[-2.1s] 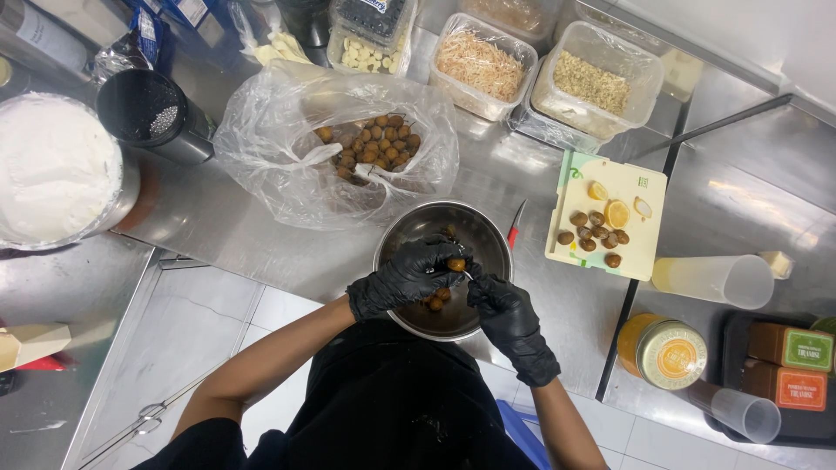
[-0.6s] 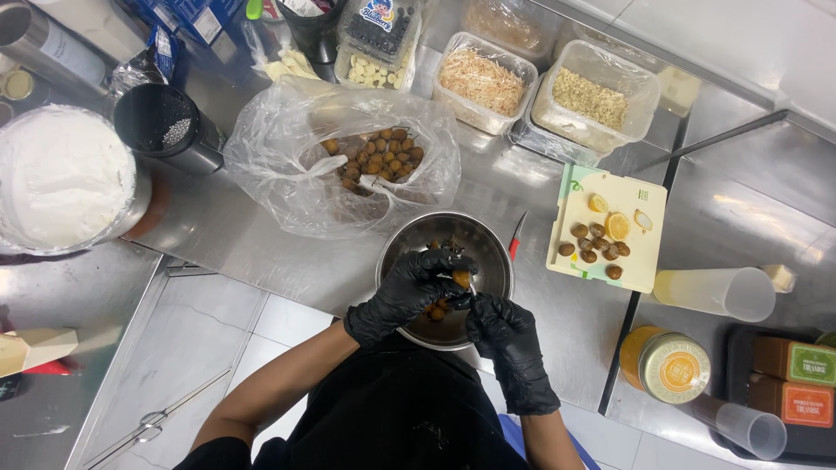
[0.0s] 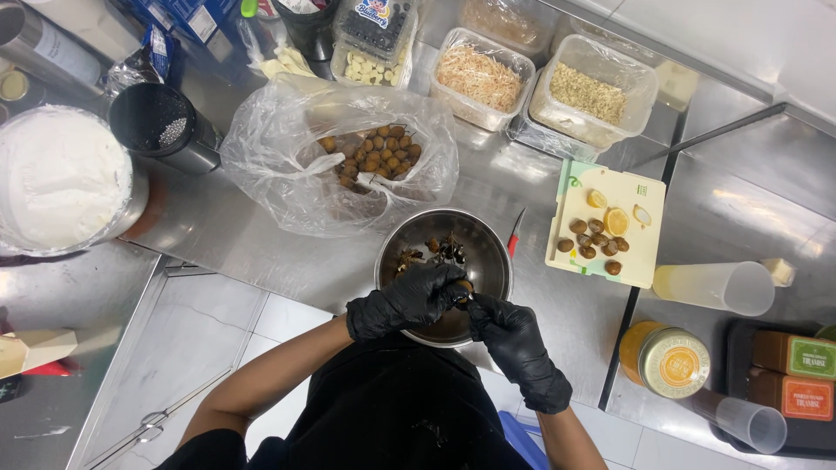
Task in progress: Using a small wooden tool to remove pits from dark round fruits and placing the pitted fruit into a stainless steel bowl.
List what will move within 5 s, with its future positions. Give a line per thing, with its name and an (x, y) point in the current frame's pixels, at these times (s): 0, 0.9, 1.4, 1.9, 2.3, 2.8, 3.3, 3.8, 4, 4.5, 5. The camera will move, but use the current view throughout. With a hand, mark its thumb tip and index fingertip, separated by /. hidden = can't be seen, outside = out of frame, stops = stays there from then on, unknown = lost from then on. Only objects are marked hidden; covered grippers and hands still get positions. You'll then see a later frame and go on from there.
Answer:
small pitting tool with wooden handle: (472, 298) (480, 297) (512, 348) (523, 356) (484, 304) (532, 314) (536, 327) (537, 327) (537, 331) (525, 328) (492, 289)
left hand: (457, 299)/(469, 282) (463, 303)/(478, 279) (469, 307)/(484, 266) (473, 300)/(488, 276) (467, 314)/(483, 288) (472, 300)/(480, 274) (465, 285)/(475, 268) (464, 288)/(474, 272) (465, 291)/(473, 277) (463, 290)/(468, 287) (456, 281)/(466, 273)
right hand: (473, 315)/(466, 300) (483, 318)/(474, 301) (494, 309)/(478, 297) (488, 318)/(476, 306) (492, 322)/(483, 301) (480, 304)/(480, 284) (488, 310)/(479, 285) (488, 315)/(474, 287) (489, 315)/(471, 288) (484, 320)/(475, 300) (477, 302)/(483, 272)

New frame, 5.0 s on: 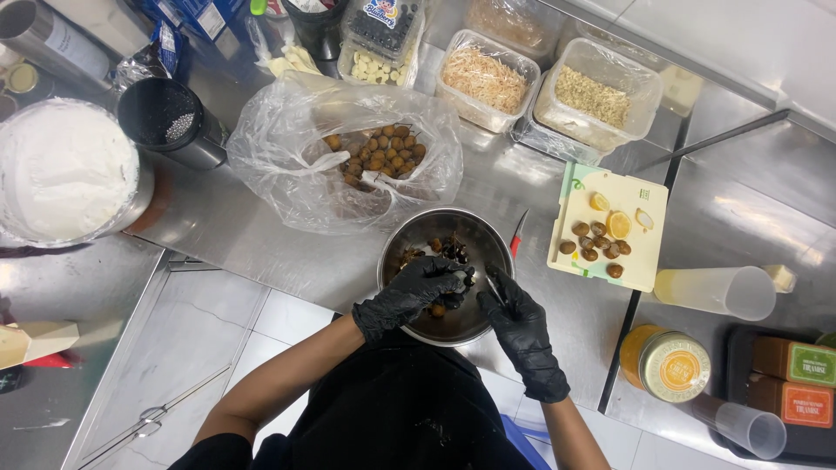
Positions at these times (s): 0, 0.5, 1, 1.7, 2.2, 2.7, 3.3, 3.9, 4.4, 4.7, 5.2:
small pitting tool with wooden handle: (495, 289) (495, 275) (496, 275) (488, 280) (493, 277) (481, 302) (608, 262) (515, 287) (487, 299) (480, 304) (478, 336)
round brown longan fruit: (460, 277) (452, 277) (463, 282) (465, 292) (471, 283) (543, 271) (603, 260) (608, 254) stops
round brown longan fruit: hidden hidden hidden hidden hidden hidden hidden (472, 271) (469, 282) (464, 287) (472, 271)
left hand: (459, 280)/(469, 273) (453, 273)/(463, 271) (457, 295)/(466, 254) (452, 305)/(476, 248) (470, 299)/(480, 272) (471, 300)/(479, 281) (427, 281)/(426, 274) (468, 285)/(479, 271) (465, 298)/(480, 270) (466, 309)/(480, 279) (477, 290)/(479, 256)
right hand: (480, 302)/(486, 271) (471, 297)/(484, 261) (477, 287)/(476, 276) (471, 298)/(477, 263) (476, 292)/(482, 274) (468, 318)/(470, 282) (597, 261)/(608, 250) (527, 298)/(524, 280) (496, 318)/(489, 290) (490, 324)/(477, 304) (484, 296)/(484, 277)

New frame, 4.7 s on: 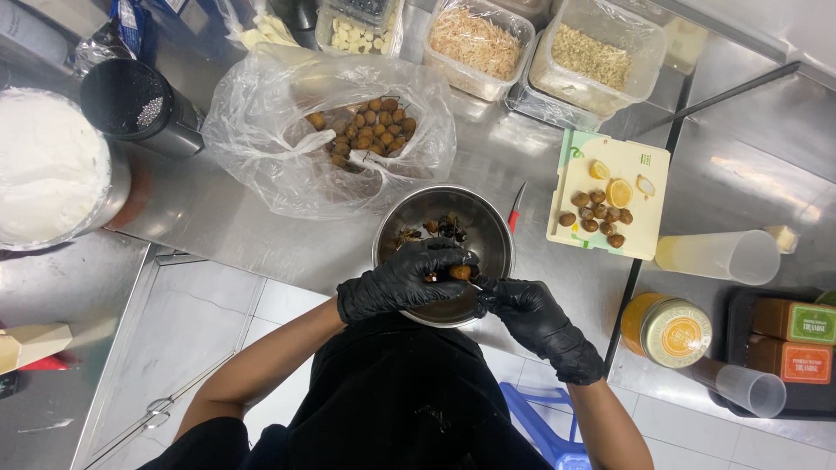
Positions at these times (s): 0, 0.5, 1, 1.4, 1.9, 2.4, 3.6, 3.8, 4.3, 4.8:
small pitting tool with wooden handle: (477, 287) (475, 319) (484, 274) (491, 337) (471, 291) (472, 292) (527, 305) (522, 308) (484, 271) (552, 238)
round brown longan fruit: (460, 272) (468, 256) (460, 246) (460, 263) (462, 279) (457, 290) (461, 266) (455, 256) (458, 265) (534, 240)
left hand: (463, 294)/(477, 263) (474, 274)/(474, 239) (453, 255)/(463, 229) (456, 277)/(465, 248) (454, 290)/(473, 260) (458, 280)/(463, 277) (462, 285)/(467, 258) (451, 271)/(459, 245) (451, 262)/(464, 251) (449, 271)/(460, 243)
right hand: (488, 307)/(474, 287) (481, 278)/(481, 259) (490, 288)/(477, 283) (481, 288)/(467, 294) (472, 301)/(465, 313) (478, 316)/(467, 307) (480, 303)/(472, 271) (488, 300)/(481, 267) (484, 288)/(485, 258) (527, 247)/(539, 236)

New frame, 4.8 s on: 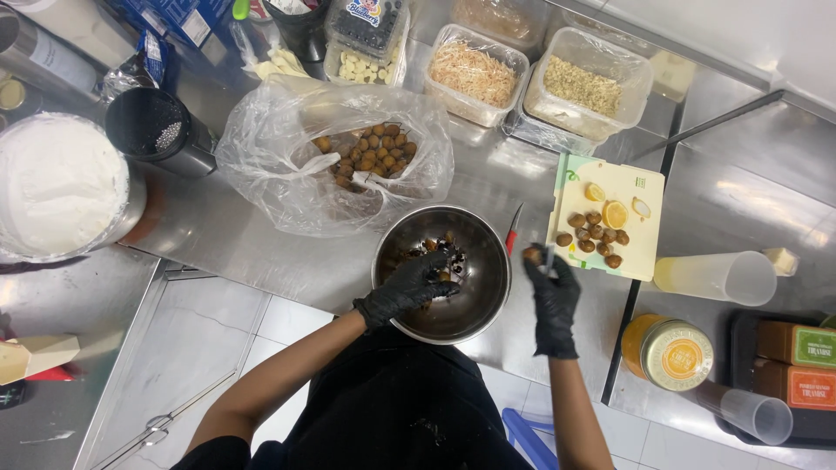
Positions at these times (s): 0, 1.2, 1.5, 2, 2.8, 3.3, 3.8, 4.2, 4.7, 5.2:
small pitting tool with wooden handle: (550, 253) (552, 266) (474, 284) (474, 289) (484, 328) (486, 287) (476, 292) (477, 287) (472, 299) (482, 285)
round brown longan fruit: (532, 255) (611, 249) stops
round brown longan fruit: hidden (440, 265) (459, 262) (459, 270) (459, 257) (452, 263) (456, 278) (466, 271) (462, 284) (469, 273)
left hand: (449, 285)/(460, 258) (437, 279)/(439, 262) (453, 275)/(466, 255) (458, 291)/(470, 264) (463, 270)/(466, 245) (451, 268)/(466, 248) (446, 278)/(462, 259) (463, 283)/(470, 260) (450, 291)/(468, 269) (462, 290)/(479, 262)
right hand: (525, 263)/(538, 252) (553, 283)/(554, 267) (482, 302)/(479, 280) (477, 308)/(475, 289) (481, 287)/(473, 290) (487, 303)/(473, 294) (483, 311)/(471, 303) (479, 304)/(470, 298) (474, 313)/(466, 300) (486, 306)/(478, 290)

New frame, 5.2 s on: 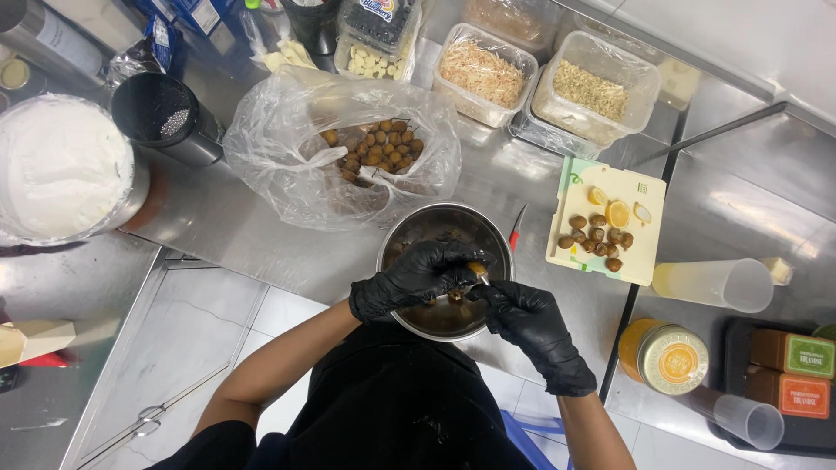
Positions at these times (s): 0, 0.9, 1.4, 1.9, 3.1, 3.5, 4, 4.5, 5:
small pitting tool with wooden handle: (486, 282) (520, 316) (487, 277) (489, 279) (569, 254) (489, 275) (524, 314) (480, 281) (485, 281)
round brown longan fruit: (477, 269) (467, 262) (470, 263) (473, 275) (572, 254) stops
round brown longan fruit: hidden hidden hidden hidden hidden (472, 249) (468, 268) (466, 265) (464, 253)
left hand: (468, 286)/(486, 259) (467, 275)/(475, 257) (458, 261)/(464, 251) (465, 276)/(472, 265) (445, 280)/(449, 279) (463, 254)/(475, 245) (463, 279)/(477, 260) (467, 281)/(467, 248) (457, 257)/(472, 235)
right hand: (490, 303)/(482, 287) (477, 304)/(473, 276) (480, 296)/(487, 275) (472, 293)/(484, 265) (563, 258)/(571, 249) (492, 291)/(490, 273) (482, 300)/(481, 272) (469, 291)/(473, 271) (483, 299)/(479, 290)

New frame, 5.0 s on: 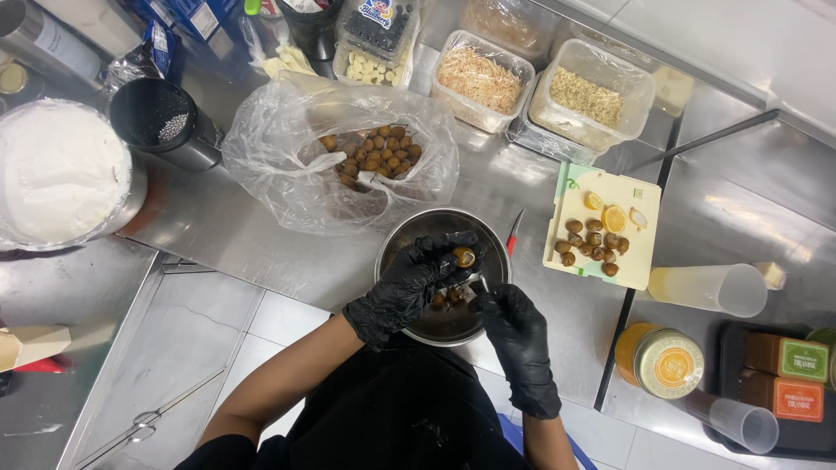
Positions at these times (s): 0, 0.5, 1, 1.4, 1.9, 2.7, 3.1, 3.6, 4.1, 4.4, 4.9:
small pitting tool with wooden handle: (485, 285) (487, 343) (478, 291) (466, 301) (472, 297) (505, 323) (471, 276) (480, 285) (600, 265) (599, 270) (593, 278)
round brown longan fruit: (464, 257) (465, 273) (470, 282) (458, 292) (467, 289) (463, 274) (454, 270) (470, 288) (589, 258) (581, 251) (581, 251)
left hand: (457, 261)/(472, 239) (459, 287)/(465, 255) (464, 298)/(475, 264) (455, 281)/(468, 275) (455, 300)/(479, 277) (463, 288)/(468, 263) (448, 270)/(453, 252) (462, 286)/(470, 267) (420, 276)/(428, 265) (416, 263)/(422, 260) (433, 266)/(437, 251)
right hand: (483, 303)/(478, 294) (480, 299)/(470, 303) (479, 309)/(472, 296) (467, 321)/(459, 307) (476, 319)/(470, 298) (469, 309)/(464, 284) (471, 296)/(478, 274) (472, 300)/(476, 272) (582, 260)/(593, 259) (583, 263)/(592, 262) (582, 276)/(594, 267)

